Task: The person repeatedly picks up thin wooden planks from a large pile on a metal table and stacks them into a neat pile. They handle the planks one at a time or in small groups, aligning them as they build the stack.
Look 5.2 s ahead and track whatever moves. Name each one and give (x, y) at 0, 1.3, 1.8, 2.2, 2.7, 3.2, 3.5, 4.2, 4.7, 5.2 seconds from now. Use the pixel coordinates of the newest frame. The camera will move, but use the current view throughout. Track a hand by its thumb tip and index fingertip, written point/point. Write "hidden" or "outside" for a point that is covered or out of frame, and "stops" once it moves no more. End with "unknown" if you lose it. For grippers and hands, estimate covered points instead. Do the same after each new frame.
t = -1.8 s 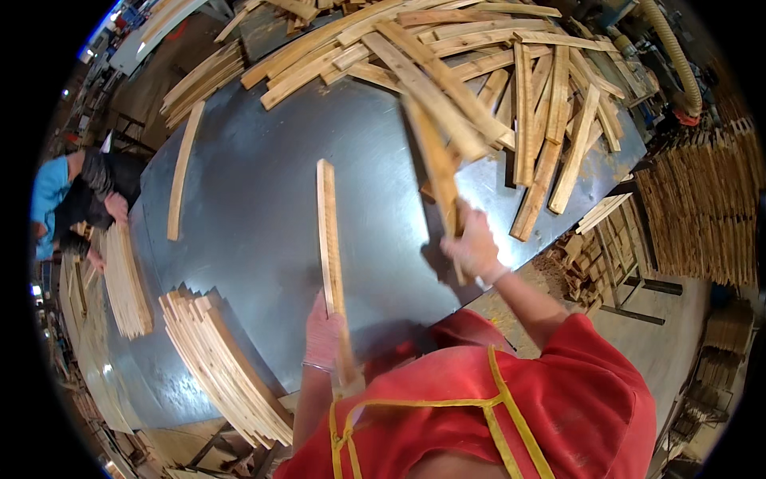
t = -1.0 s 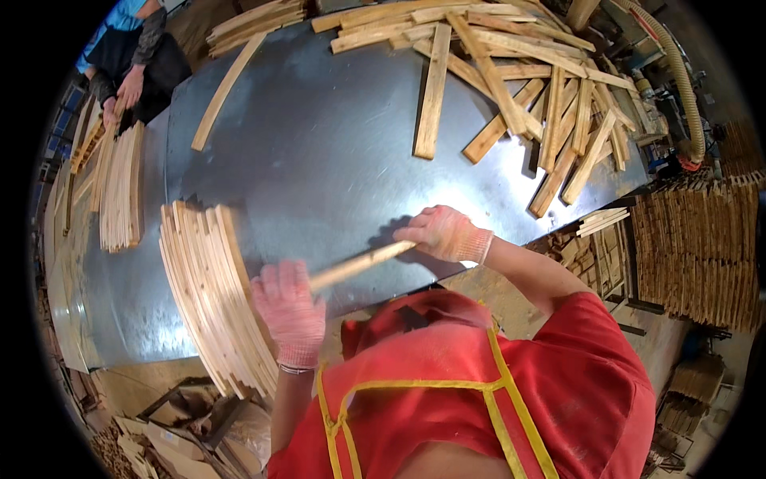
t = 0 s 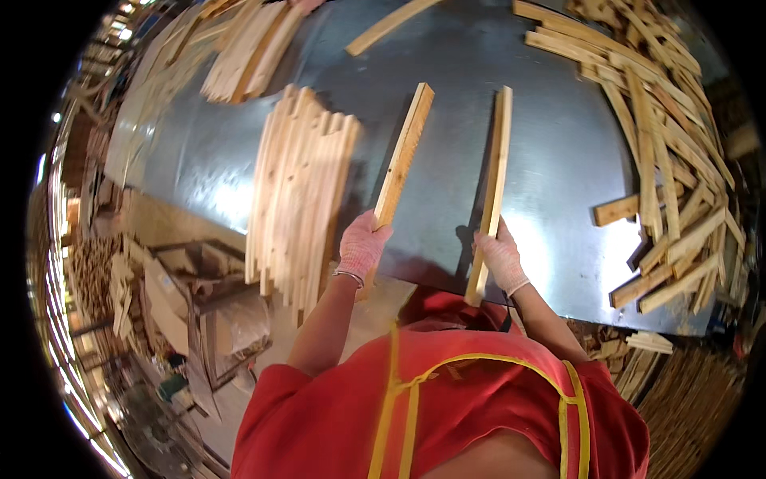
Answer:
golden wooden plank: (396, 180) (355, 195) hidden hidden hidden hidden hidden hidden hidden hidden
tan wooden plank: (493, 192) (332, 211) (332, 211) (332, 211) hidden hidden hidden hidden hidden hidden
pair of wooden planks: (647, 150) (625, 146) (550, 168) (453, 196) (349, 209) (343, 219) (343, 219) (343, 219) hidden hidden
rough wooden plank: hidden (573, 171) (573, 171) (573, 171) (575, 172) (608, 77) (632, 176) (484, 187) (372, 207) (372, 207)
left hand: (386, 228)/(381, 218) (460, 267)/(457, 221) (511, 208)/(498, 196) (440, 254)/(440, 234) (343, 273)/(327, 244) (465, 274)/(467, 238) (476, 275)/(474, 242) (378, 277)/(355, 256) (304, 287)/(280, 277) (294, 302)/(287, 304)
right hand: (475, 235)/(483, 216) (625, 171)/(651, 168) (542, 222)/(548, 198) (440, 268)/(438, 255) (584, 193)/(594, 170) (638, 88)/(628, 88) (641, 166)/(651, 157) (476, 193)/(479, 192) (515, 174)/(540, 145) (576, 210)/(591, 193)

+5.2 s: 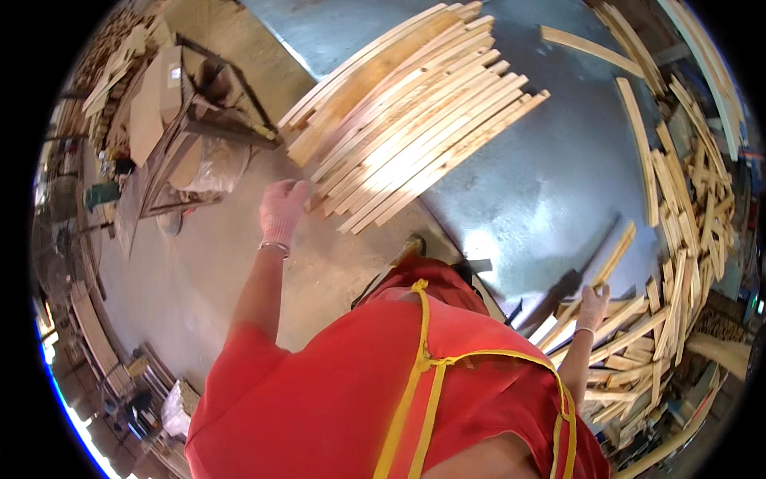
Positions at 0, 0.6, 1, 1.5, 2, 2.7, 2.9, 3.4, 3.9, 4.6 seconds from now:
thin wooden plank: (592, 284) (474, 154) (474, 154) (474, 154) (474, 154) (474, 154) (474, 154) hidden hidden hidden
pale wooden plank: hidden (612, 327) (612, 327) (606, 343) (597, 259) (563, 232) (484, 155) (453, 155) (453, 155) hidden
brown wooden plank: hidden hidden hidden (640, 356) (645, 355) (607, 320) (591, 304) (580, 258) (585, 265) (474, 162)
light wooden plank: hidden hidden (614, 337) (614, 337) (614, 337) (614, 337) (614, 337) (612, 323) (591, 281) (487, 180)
knotty golden plank: (608, 305) (608, 305) (608, 305) (608, 305) (608, 305) (608, 305) (608, 305) (608, 305) (608, 305) (557, 254)
left hand: (310, 182)/(295, 178) (321, 185)/(331, 196) (294, 140)/(325, 152) (321, 132)/(321, 111) (514, 263)/(543, 231) (514, 266)/(516, 252) (413, 210)/(423, 179) (498, 272)/(517, 240) (531, 309)/(541, 287) (410, 226)/(414, 192)
right hand: (589, 285)/(603, 282) (478, 185)/(485, 177) (530, 251)/(533, 242) (586, 327)/(596, 338) (623, 336)/(625, 346) (586, 320)/(587, 308) (561, 306)/(565, 294) (591, 327)/(604, 330) (553, 291)/(558, 275) (541, 271)/(566, 263)

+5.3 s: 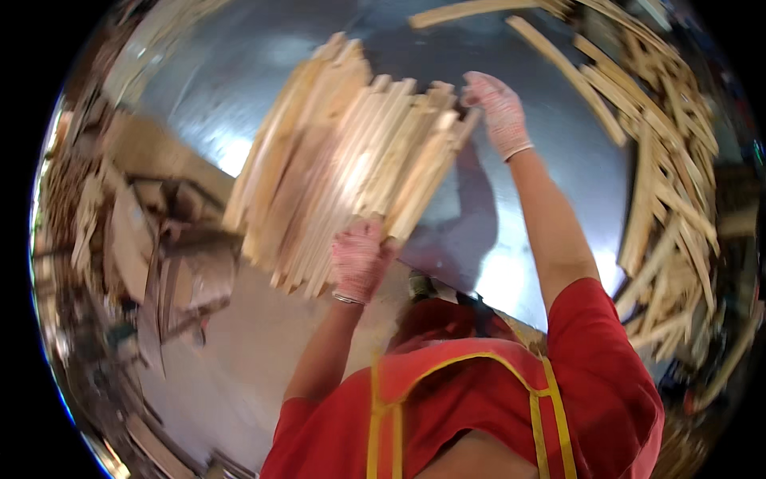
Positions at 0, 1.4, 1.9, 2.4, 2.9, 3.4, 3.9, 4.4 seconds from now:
pinkish wooden plank: hidden (531, 210) (417, 182) (411, 205) hidden hidden hidden hidden
orange-brown wooden plank: hidden (568, 222) (510, 202) (346, 198) (341, 201) stops
tan wooden plank: hidden hidden hidden hidden hidden (675, 248) (619, 152) (552, 246)
pair of wooden planks: hidden hidden hidden hidden hidden (652, 244) (652, 244) (606, 262)
golden wooden plank: hidden hidden hidden hidden hidden (663, 179) (663, 179) (600, 148)
left hand: (381, 245)/(372, 226) (539, 249)/(538, 241) (398, 252)/(392, 221) (339, 227)/(320, 194) (446, 228)/(445, 188) (541, 255)/(550, 224) (561, 271)/(563, 242) (545, 275)/(545, 244)
right hand: (463, 89)/(460, 83) (556, 250)/(549, 231) (528, 266)/(529, 240) unknown

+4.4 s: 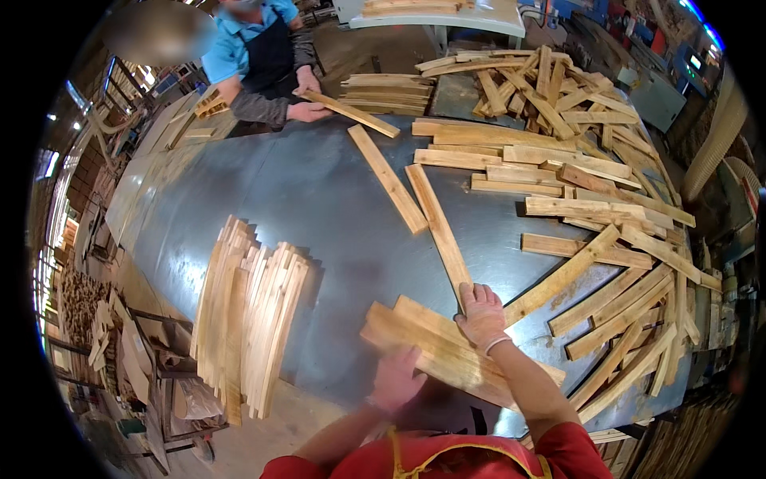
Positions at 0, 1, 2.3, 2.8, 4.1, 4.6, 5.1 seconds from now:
tan wooden plank: (479, 341) (479, 341) (443, 314) (369, 325) (310, 350) hidden hidden
pair of wooden planks: (445, 357) (398, 366) (301, 333) (298, 346) (298, 346) hidden hidden
golden wooden plank: (442, 236) (488, 273) (488, 273) (488, 273) (418, 292) (388, 320) (315, 343)
saw-marked wooden plank: hidden hidden hidden hidden (475, 272) (433, 332) (385, 366)
left hand: (425, 377)/(418, 349) (328, 388)/(309, 364) (305, 369)/(289, 349) (361, 375)/(356, 365) (384, 375)/(357, 344) (363, 387)/(345, 363) (305, 407)/(294, 387)
right hand: (459, 312)/(469, 285) (412, 385)/(412, 357) (422, 337)/(431, 306) (430, 286)/(446, 261) (463, 291)/(460, 267) (427, 347)/(417, 334) (378, 381)/(380, 355)

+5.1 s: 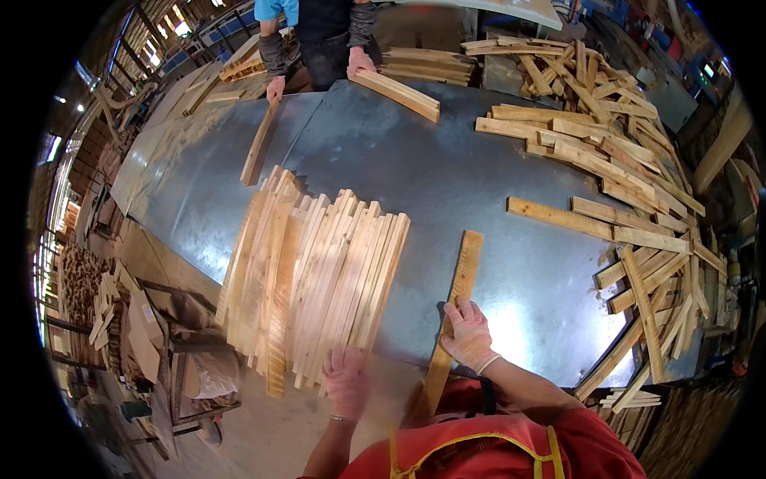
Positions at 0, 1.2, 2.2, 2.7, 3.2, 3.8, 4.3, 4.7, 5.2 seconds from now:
golden wooden plank: (383, 293) (371, 304) hidden hidden hidden hidden hidden hidden hidden
saw-marked wooden plank: (452, 317) (382, 305) hidden hidden hidden hidden hidden hidden hidden
light wooden plank: (580, 223) (496, 247) (400, 298) hidden hidden hidden hidden hidden hidden
ridged golden plank: (644, 311) (644, 311) (594, 289) (396, 236) (297, 280) (283, 276) hidden hidden hidden
smooth wooden plank: hidden hidden (558, 216) (541, 212) (433, 281) (369, 300) (540, 280) (500, 310) (460, 312)
pair of rough planks: hidden hidden hidden hidden hidden (583, 243) (583, 243) (588, 243) (549, 263)
left hand: (362, 370)/(352, 346) (374, 348)/(358, 326) (390, 350)/(380, 318) (394, 327)/(382, 313) (307, 342)/(271, 326) (294, 350)/(269, 325) (469, 345)/(466, 305) (492, 336)/(494, 300) (467, 332)/(460, 311)
right hand: (445, 335)/(447, 307) (470, 247)/(478, 237) (588, 294)/(593, 286) (538, 224)/(544, 199) (429, 253)/(429, 258) (368, 294)/(369, 281) (524, 283)/(520, 268) (634, 253)/(633, 225) (579, 279)/(579, 251)

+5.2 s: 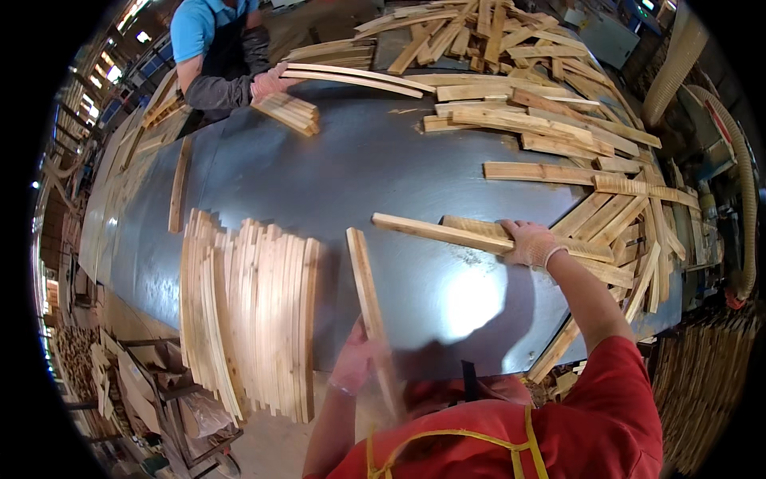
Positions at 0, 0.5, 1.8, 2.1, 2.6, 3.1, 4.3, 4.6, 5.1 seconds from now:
smooth wooden plank: (373, 317) (312, 326) hidden hidden hidden hidden hidden hidden hidden
pair of rough planks: (479, 239) (415, 287) (331, 322) (331, 322) hidden hidden hidden hidden hidden
tan wooden plank: hidden (545, 271) (516, 303) (480, 302) (331, 324) (339, 306) hidden hidden hidden
pale wooden plank: (640, 287) (640, 287) (612, 316) (580, 306) (492, 285) (356, 299) hidden hidden hidden
long wooden plank: hidden hidden (496, 175) (496, 175) (496, 175) (496, 175) (346, 332) (352, 328) (349, 325)
pair of thin planks: hidden hidden hidden hidden hidden (553, 190) (401, 281) (343, 341) (323, 353)
left hand: (382, 338)/(376, 315) (355, 346)/(337, 326) (461, 329)/(456, 299) (434, 351)/(422, 336) (349, 379)/(323, 360) (354, 373)/(335, 347) (355, 369)/(340, 353) (336, 421)/(331, 419) (304, 413)/(317, 395)
right hand: (508, 255)/(504, 223) (407, 301)/(416, 297) (619, 304)/(636, 305) (568, 310)/(600, 298) (467, 311)/(487, 283) (428, 239)/(429, 209) (420, 288)/(424, 261) (363, 340)/(369, 321) (374, 336)/(373, 317)

